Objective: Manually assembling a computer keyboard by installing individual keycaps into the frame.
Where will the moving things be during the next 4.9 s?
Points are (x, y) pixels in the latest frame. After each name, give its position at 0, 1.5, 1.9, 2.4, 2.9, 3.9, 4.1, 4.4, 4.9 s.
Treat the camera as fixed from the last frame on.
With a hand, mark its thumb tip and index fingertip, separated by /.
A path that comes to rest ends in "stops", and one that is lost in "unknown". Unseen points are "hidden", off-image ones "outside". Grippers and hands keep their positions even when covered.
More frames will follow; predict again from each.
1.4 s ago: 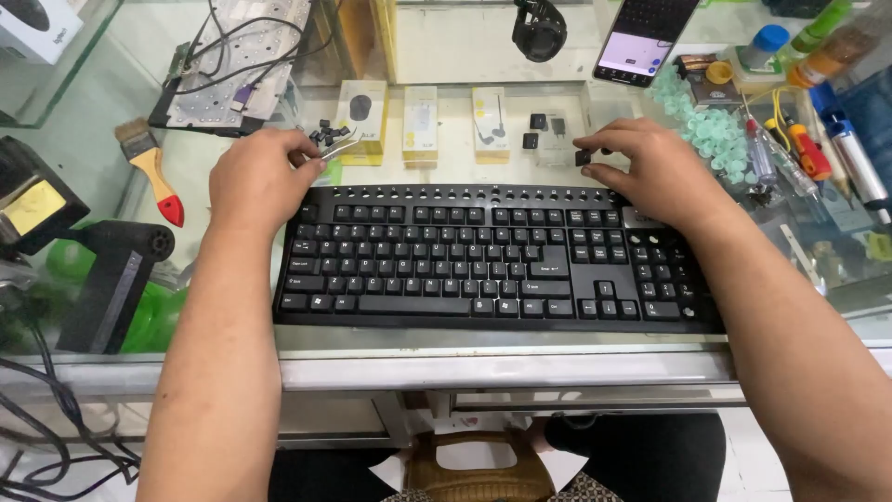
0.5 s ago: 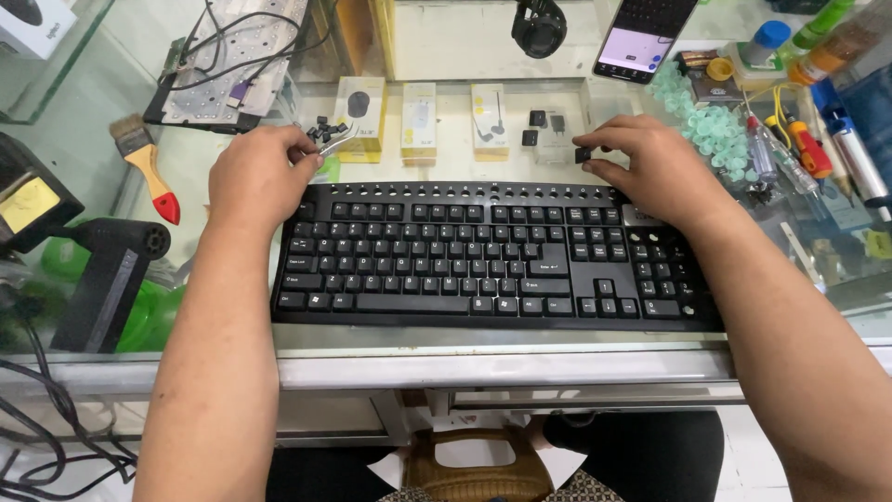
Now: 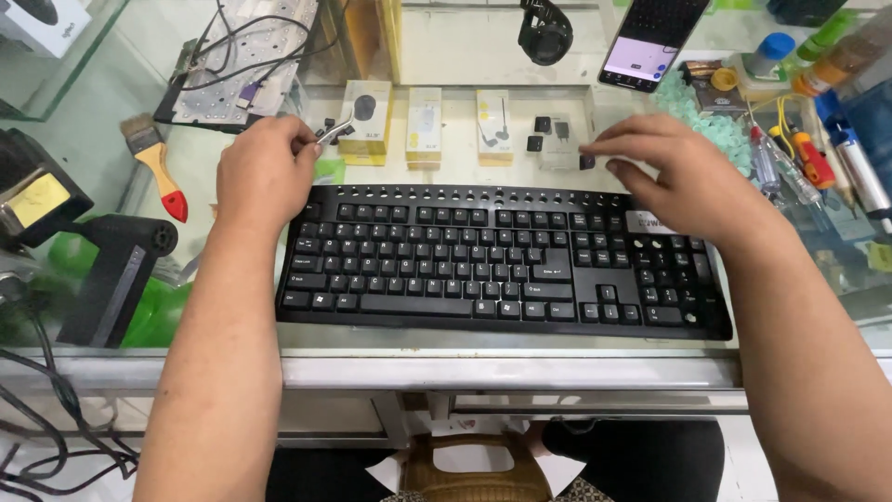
black computer keyboard: (503, 262) (503, 262) (511, 260) (510, 246) (509, 261) (538, 246) (516, 211) (501, 163) (492, 149)
metal tweezers: (333, 132) (287, 222) (247, 275) (149, 271) (156, 303) (135, 300) (124, 362) (490, 273) (535, 193)
left hand: (310, 148)/(310, 149) (286, 234)/(285, 234) (271, 267)/(258, 242) (237, 260)/(239, 223) (259, 287)/(251, 262) (201, 282)/(242, 277) (176, 305)/(199, 296) (472, 297)/(473, 278) (479, 214)/(517, 179)
right hand: (618, 167)/(583, 151) (596, 227)/(549, 233) (590, 205)/(557, 211) (599, 200)/(580, 205) (606, 347)/(572, 221) (579, 303)/(553, 232) (583, 242)/(550, 218) (583, 157)/(575, 117) (576, 127)/(567, 114)

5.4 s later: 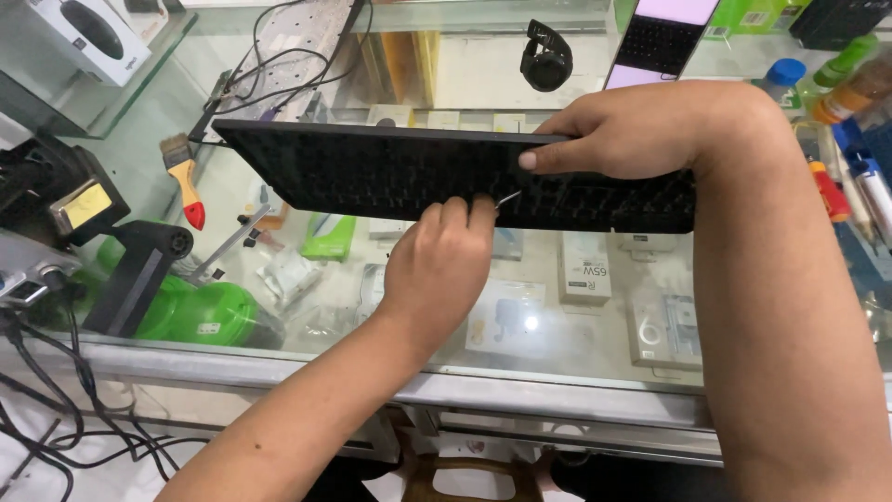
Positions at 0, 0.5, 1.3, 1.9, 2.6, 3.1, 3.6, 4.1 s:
black computer keyboard: (468, 177) (477, 170) (446, 213) (484, 285) (475, 285) stops
metal tweezers: (502, 202) (511, 192) (370, 266) (378, 338) (307, 153) (310, 169) (322, 177) (327, 180)
black keycap: (527, 165) (527, 165) (527, 165) (527, 165) (527, 165) (519, 206) (508, 256) (504, 267)
left hand: (464, 227)/(481, 215) (475, 202)/(480, 192) (376, 272)/(355, 234) (357, 346)/(365, 299) (316, 163)/(320, 152) (316, 182)/(320, 178) (324, 189)/(324, 189) (326, 193)/(329, 190)
right hand: (524, 164)/(539, 178) (521, 161)/(562, 179) (508, 254)/(505, 249) (493, 374)/(496, 283) (541, 272)/(530, 262) (533, 169)/(514, 174) (509, 262)/(501, 245) (517, 276)/(500, 260)

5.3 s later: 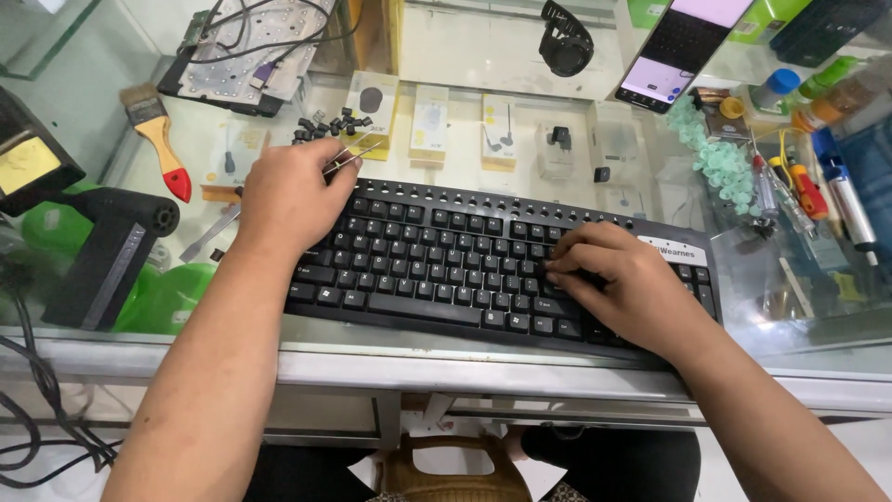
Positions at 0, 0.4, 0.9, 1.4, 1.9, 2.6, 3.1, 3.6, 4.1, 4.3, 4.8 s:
metal tweezers: (348, 156) (351, 154) (335, 144) (330, 148) (328, 146) (328, 151) (315, 135) (341, 76) (346, 98) (347, 101) (347, 112)
black keycap: (549, 271) (548, 270) (552, 274) (608, 249) (616, 183) (611, 213) (608, 219) (593, 209) (552, 241) (551, 240) (558, 234)
left hand: (349, 168)/(348, 168) (351, 168)/(349, 168) (339, 158)/(336, 165) (336, 160)/(335, 159) (332, 160)/(335, 158) (348, 163)/(302, 184) (333, 142)/(290, 141) (331, 87)/(333, 95) (342, 109)/(344, 101) (342, 112)/(347, 104) (345, 119)/(343, 117)
right hand: (554, 276)/(556, 275) (556, 278)/(556, 280) (571, 274)/(559, 274) (612, 265)/(610, 234) (619, 195)/(611, 177) (617, 219)/(606, 218) (615, 230)/(604, 222) (597, 221)/(586, 206) (563, 252)/(549, 236) (561, 252)/(550, 235) (570, 246)/(551, 226)

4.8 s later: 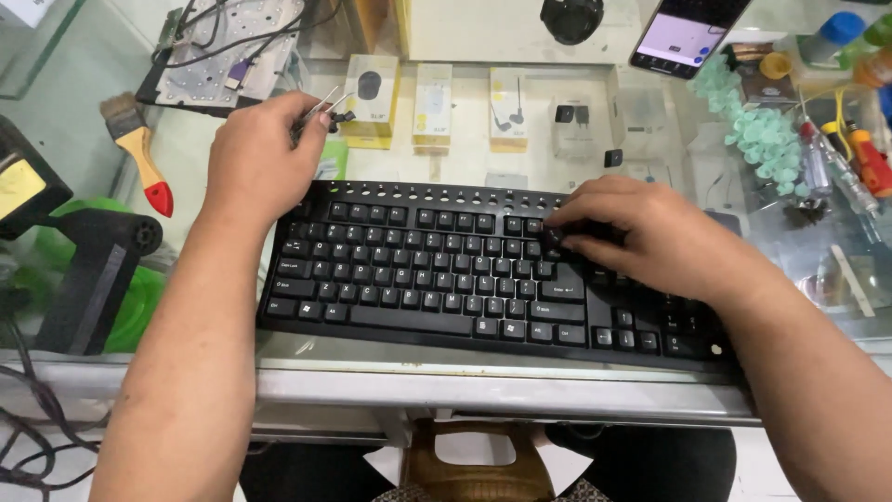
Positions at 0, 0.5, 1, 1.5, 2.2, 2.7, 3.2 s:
black keycap: (553, 236) (576, 232) (574, 236) (534, 278) (529, 280) (557, 252) (694, 193)
right hand: (568, 247)/(547, 225) (592, 249)/(576, 228) (588, 246)/(574, 230) (552, 293)/(530, 271) (545, 293)/(527, 273) (574, 264)/(554, 243) (709, 209)/(701, 189)

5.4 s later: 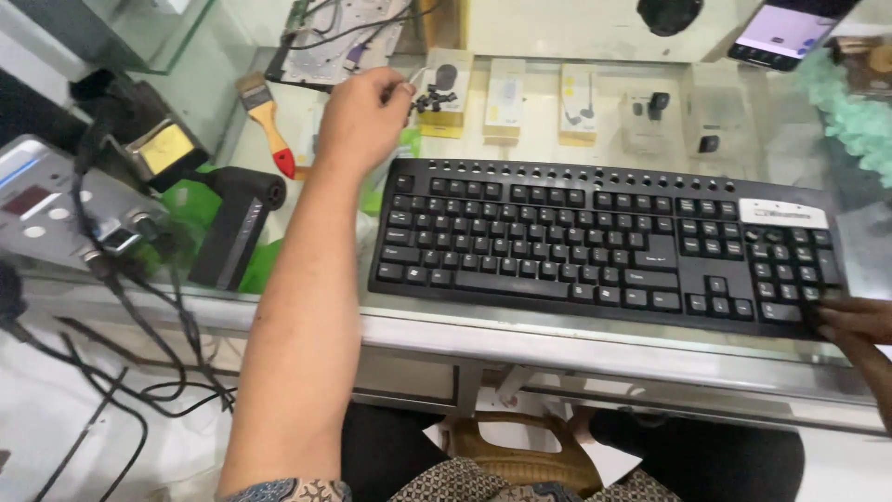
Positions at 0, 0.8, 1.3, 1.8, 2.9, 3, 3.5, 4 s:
metal tweezers: (411, 79) (415, 82) (417, 82) (421, 81) (394, 66) (395, 64) (332, 26) (316, 17)
black keycap: (708, 144) (708, 144) (708, 144) (708, 144) (720, 145) (731, 143) (776, 221) (782, 223)
left hand: (407, 87)/(411, 88) (407, 92)/(415, 99) (408, 92)/(415, 99) (409, 94)/(417, 103) (388, 76)/(388, 88) (387, 75)/(388, 88) (331, 37)/(352, 41) (311, 28)/(336, 30)
right hand: (829, 323)/(824, 306) (825, 331)/(828, 326) (834, 331)/(826, 316) (824, 331)/(821, 320) (720, 153)/(708, 141) (734, 153)/(719, 138) (797, 239)/(779, 213) (794, 230)/(797, 210)

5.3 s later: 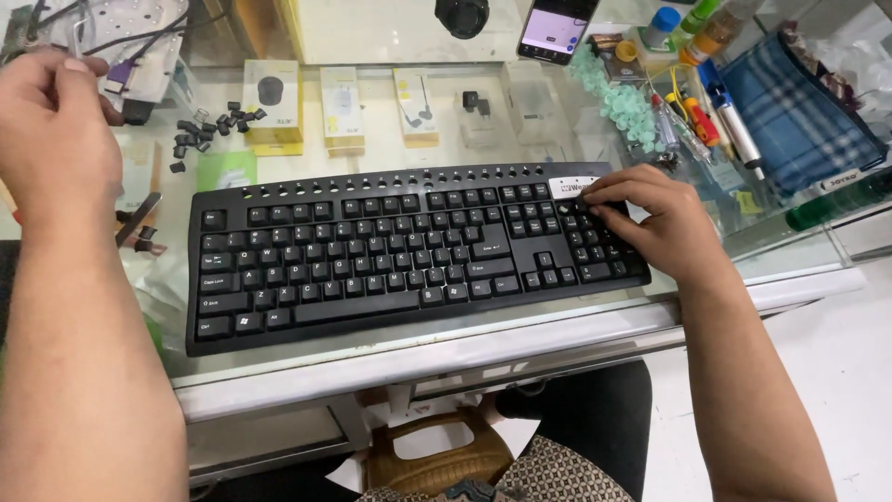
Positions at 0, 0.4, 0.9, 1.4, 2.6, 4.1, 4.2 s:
metal tweezers: (75, 38) (79, 37) (84, 41) (88, 42) (131, 59) (157, 67) (156, 66)
black keycap: (470, 99) (470, 99) (470, 99) (470, 99) (477, 95) (562, 200) (562, 201)
left hand: (68, 66)/(101, 73) (72, 66)/(103, 69) (73, 65)/(107, 70) (80, 64)/(113, 73) (126, 80)/(140, 84) (150, 86)/(160, 92) (150, 85)/(160, 96)
right hand: (596, 211)/(586, 202) (594, 208)/(584, 198) (591, 209)/(586, 196) (591, 210)/(583, 203) (476, 107)/(460, 73) (575, 211)/(563, 204) (572, 211)/(565, 202)

